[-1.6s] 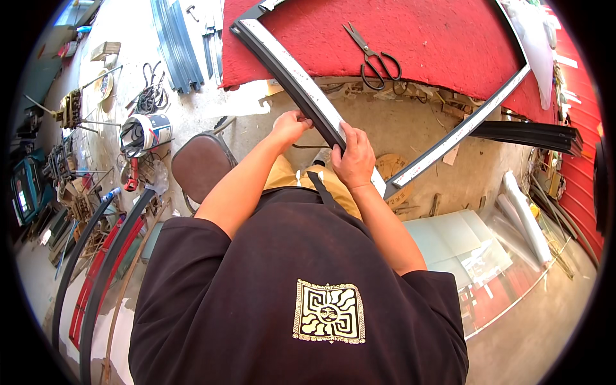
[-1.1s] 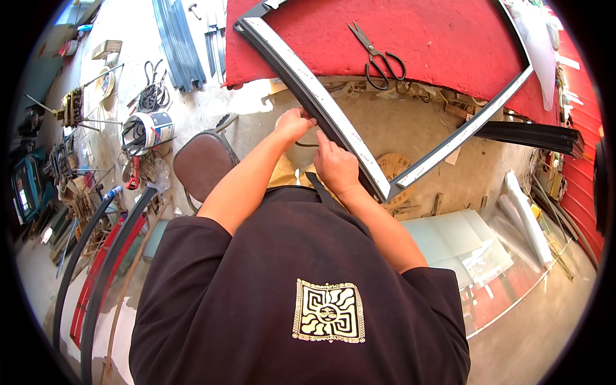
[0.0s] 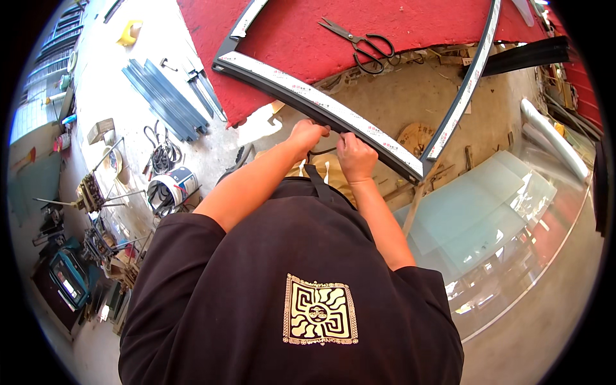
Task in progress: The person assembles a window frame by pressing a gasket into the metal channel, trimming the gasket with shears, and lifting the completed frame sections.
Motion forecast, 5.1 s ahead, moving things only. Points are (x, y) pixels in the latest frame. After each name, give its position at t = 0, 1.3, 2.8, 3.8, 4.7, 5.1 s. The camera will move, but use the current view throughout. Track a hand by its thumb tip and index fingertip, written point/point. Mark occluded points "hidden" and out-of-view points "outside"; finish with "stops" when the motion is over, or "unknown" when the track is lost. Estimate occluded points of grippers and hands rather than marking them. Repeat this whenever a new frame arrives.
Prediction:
black window frame with white tape strips: (325, 106) (325, 108) (315, 99) stops
left hand: (328, 127)/(327, 131) (332, 125)/(329, 131) (311, 110)/(311, 114) (289, 96)/(289, 98) (330, 118)/(328, 123) (337, 124)/(333, 125)
right hand: (344, 134)/(346, 137) (346, 142)/(345, 137) (365, 133)/(368, 128) stops

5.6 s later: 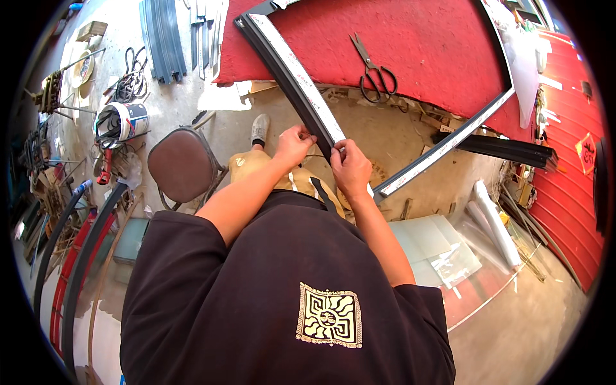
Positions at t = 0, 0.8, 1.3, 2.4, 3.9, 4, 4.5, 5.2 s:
black window frame with white tape strips: (304, 94) (309, 104) (310, 114) (306, 109) (305, 100) (304, 100) (309, 101) (313, 104)
left hand: (316, 136)/(310, 131) (313, 137)/(310, 137) (318, 143)/(316, 143) (311, 136)/(310, 138) (300, 110)/(300, 114) (298, 105)/(298, 109) (294, 102)/(294, 107) (269, 80)/(266, 73)

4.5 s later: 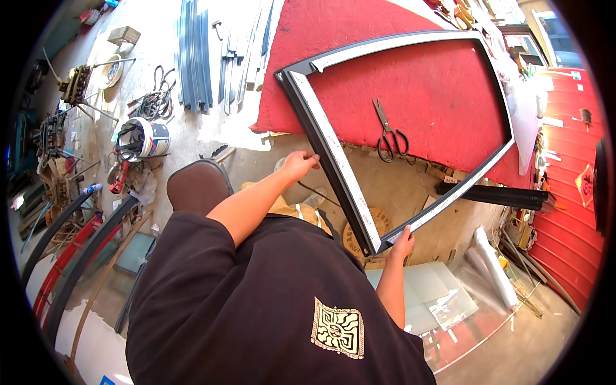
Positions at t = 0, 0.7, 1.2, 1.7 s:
left hand: (317, 155)/(315, 159) (297, 132)/(294, 125) (304, 127)/(306, 141) (297, 130)/(302, 141)

